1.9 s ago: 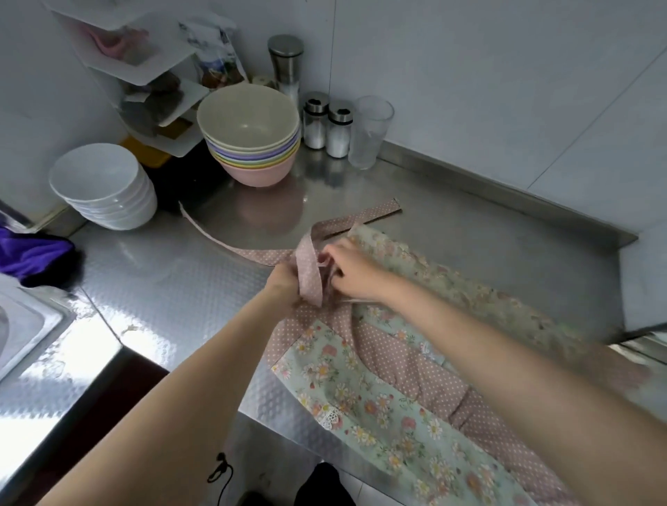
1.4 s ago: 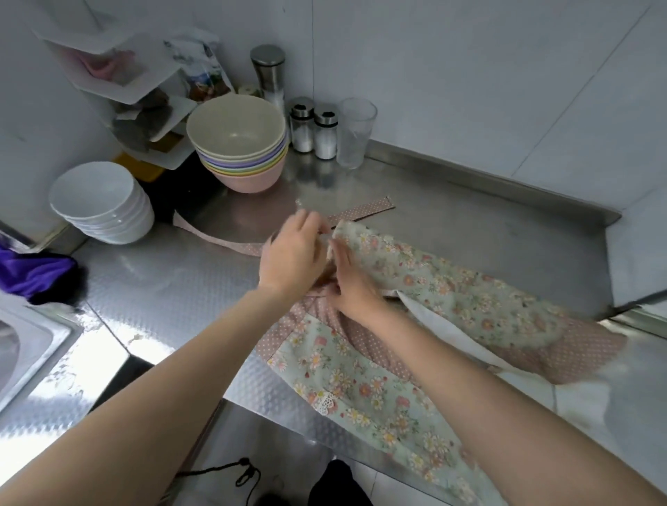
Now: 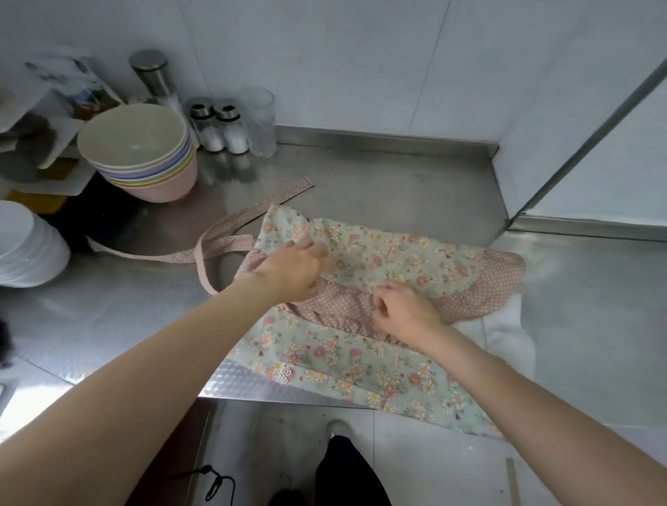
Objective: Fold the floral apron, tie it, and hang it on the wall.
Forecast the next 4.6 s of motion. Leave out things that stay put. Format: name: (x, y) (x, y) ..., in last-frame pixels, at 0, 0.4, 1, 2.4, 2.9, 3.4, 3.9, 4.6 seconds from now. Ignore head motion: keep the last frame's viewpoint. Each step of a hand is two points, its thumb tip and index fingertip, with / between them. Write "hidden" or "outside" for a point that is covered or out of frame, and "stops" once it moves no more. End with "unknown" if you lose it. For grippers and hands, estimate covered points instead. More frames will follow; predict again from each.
floral apron with pink dotted straps: (370, 313) (381, 313) (357, 294) (364, 273) (382, 262) (381, 259) (360, 292) (357, 292)
left hand: (319, 277)/(335, 259) (328, 310)/(340, 239) (273, 239)/(263, 219) (238, 290)/(254, 268) (260, 255)/(263, 249) (279, 223)/(279, 231) (277, 229)/(278, 223) (267, 212)/(260, 214)
right hand: (371, 308)/(375, 307) (398, 318)/(433, 268) (353, 289)/(351, 230) (415, 300)/(396, 282) (255, 255)/(262, 213) (258, 249)/(262, 246) (279, 226)/(290, 228) (286, 205)/(291, 201)

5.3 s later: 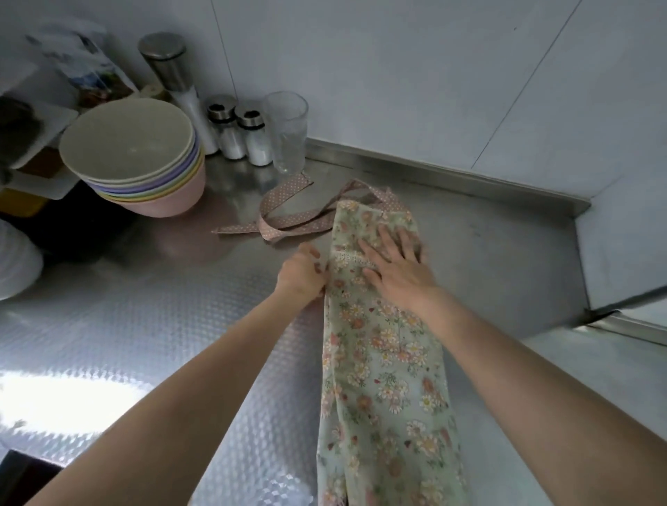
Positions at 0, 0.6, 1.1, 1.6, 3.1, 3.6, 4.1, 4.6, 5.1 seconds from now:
floral apron with pink dotted straps: (386, 381) (378, 369) (370, 381) (369, 373) (364, 361) (365, 356) (358, 372) (358, 381) (356, 372)
left hand: (329, 272)/(318, 258) (345, 409)/(326, 425) (300, 489)/(321, 474) (314, 425)/(312, 442) (336, 504)/(341, 459) (331, 487)/(357, 420) (311, 439)/(302, 421) (299, 414)/(289, 417) (335, 473)/(360, 410)
right hand: (363, 264)/(362, 235) (333, 416)/(373, 438) (302, 476)/(313, 496) (337, 493)/(333, 413) (415, 427)/(419, 438) (382, 482)/(364, 419) (396, 459)/(383, 455) (413, 439)/(404, 470) (414, 426)/(420, 405)

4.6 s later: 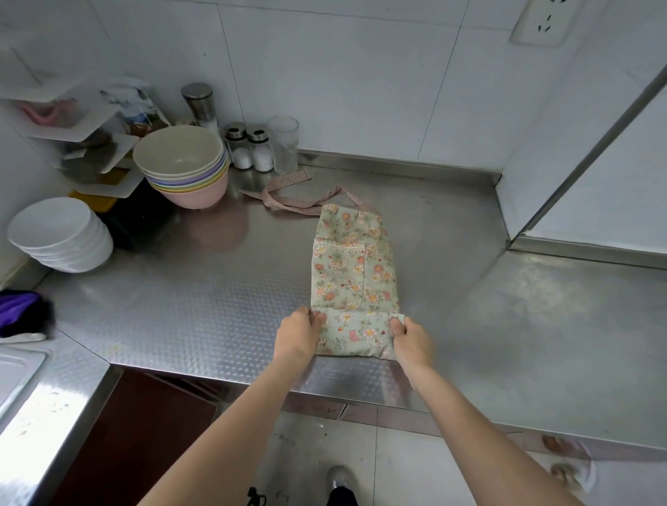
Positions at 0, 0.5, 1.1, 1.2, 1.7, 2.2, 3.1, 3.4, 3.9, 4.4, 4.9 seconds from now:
floral apron with pink dotted straps: (355, 285) (354, 280) (355, 288) (355, 294) (352, 301) (347, 298) (344, 308) (344, 313) (336, 327) (335, 321) (343, 324)
left hand: (318, 312)/(311, 320) (348, 350)/(360, 305) (320, 316)/(315, 321) (315, 311)/(310, 328) (345, 354)/(355, 308) (330, 354)/(335, 302) (321, 341)/(342, 293) (324, 343)/(340, 296) (330, 324)/(313, 307) (331, 316)/(328, 297) (339, 330)/(335, 313)
right hand: (397, 318)/(393, 336) (395, 303)/(399, 295) (377, 326)/(380, 330) (377, 318)/(390, 337) (380, 306)/(386, 336) (384, 335)/(367, 303) (380, 325)/(380, 297) (381, 353)/(368, 328) (356, 317)/(352, 309) (343, 303)/(340, 295) (288, 249)/(291, 249)

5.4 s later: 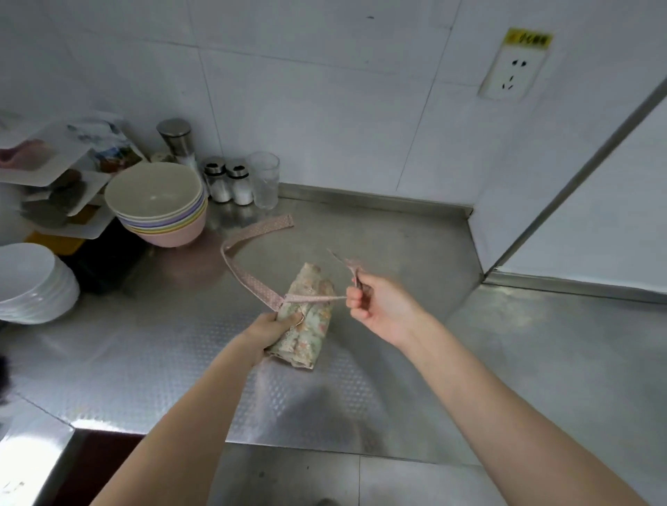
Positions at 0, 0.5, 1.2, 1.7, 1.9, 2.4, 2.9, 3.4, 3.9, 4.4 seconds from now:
floral apron with pink dotted straps: (304, 318) (318, 305) (344, 351) (322, 368) (336, 373) (317, 244) (334, 333) (323, 365) (322, 364) (330, 364)
left hand: (303, 315)/(299, 325) (311, 318)/(320, 309) (331, 354)/(332, 320) (313, 369)/(309, 343) (321, 370)/(326, 346) (318, 260)/(318, 258) (333, 322)/(327, 314) (323, 355)/(327, 326) (316, 345)/(320, 332) (326, 343)/(324, 341)
right hand: (353, 275)/(356, 282) (364, 337)/(357, 334) (337, 297)/(332, 302) (357, 235)/(356, 238) (372, 173)/(369, 199) (464, 228)/(458, 236) (315, 270)/(330, 298) (338, 296)/(331, 315) (330, 302)/(333, 319) (340, 270)/(334, 278)

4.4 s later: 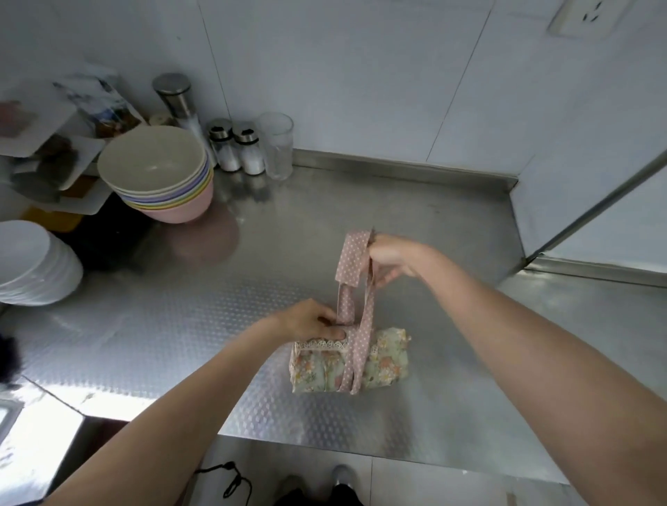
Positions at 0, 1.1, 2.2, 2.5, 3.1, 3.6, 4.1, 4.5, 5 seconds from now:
floral apron with pink dotted straps: (349, 360) (352, 365) (351, 351) (350, 346) (333, 336) (333, 318) (345, 324) (343, 337) (341, 345)
left hand: (344, 337)/(342, 332) (345, 340)/(327, 313) (333, 308)/(335, 312) (325, 292)/(334, 298) (307, 272)/(313, 268) (312, 261)/(319, 272) (329, 262)/(329, 279) (367, 287)/(361, 287) (347, 306)/(350, 313)
right hand: (362, 255)/(355, 265) (343, 295)/(338, 302) (328, 297)/(331, 295) (332, 294)/(329, 301) (341, 297)/(336, 306) (361, 256)/(355, 266) (371, 271)/(366, 280) (370, 302)/(371, 295) (370, 295)/(358, 293)

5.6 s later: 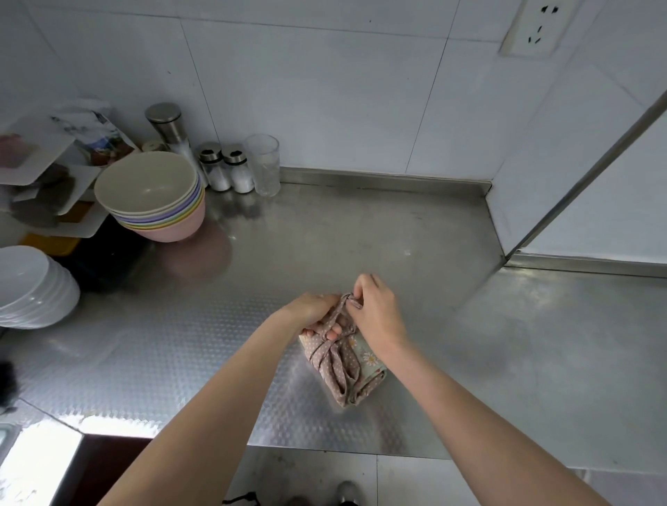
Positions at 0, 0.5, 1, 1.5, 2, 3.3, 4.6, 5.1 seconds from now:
floral apron with pink dotted straps: (342, 356) (344, 344) (342, 350) (340, 291) (398, 259) hidden hidden hidden
left hand: (339, 291)/(343, 319) (312, 293)/(322, 306) (330, 308)/(304, 298) (371, 338)/(315, 276) (389, 261)/(403, 225) unknown
right hand: (352, 297)/(356, 294) (368, 336)/(386, 341) (346, 328)/(345, 314) (355, 272)/(355, 284) (443, 235)/(454, 240) unknown

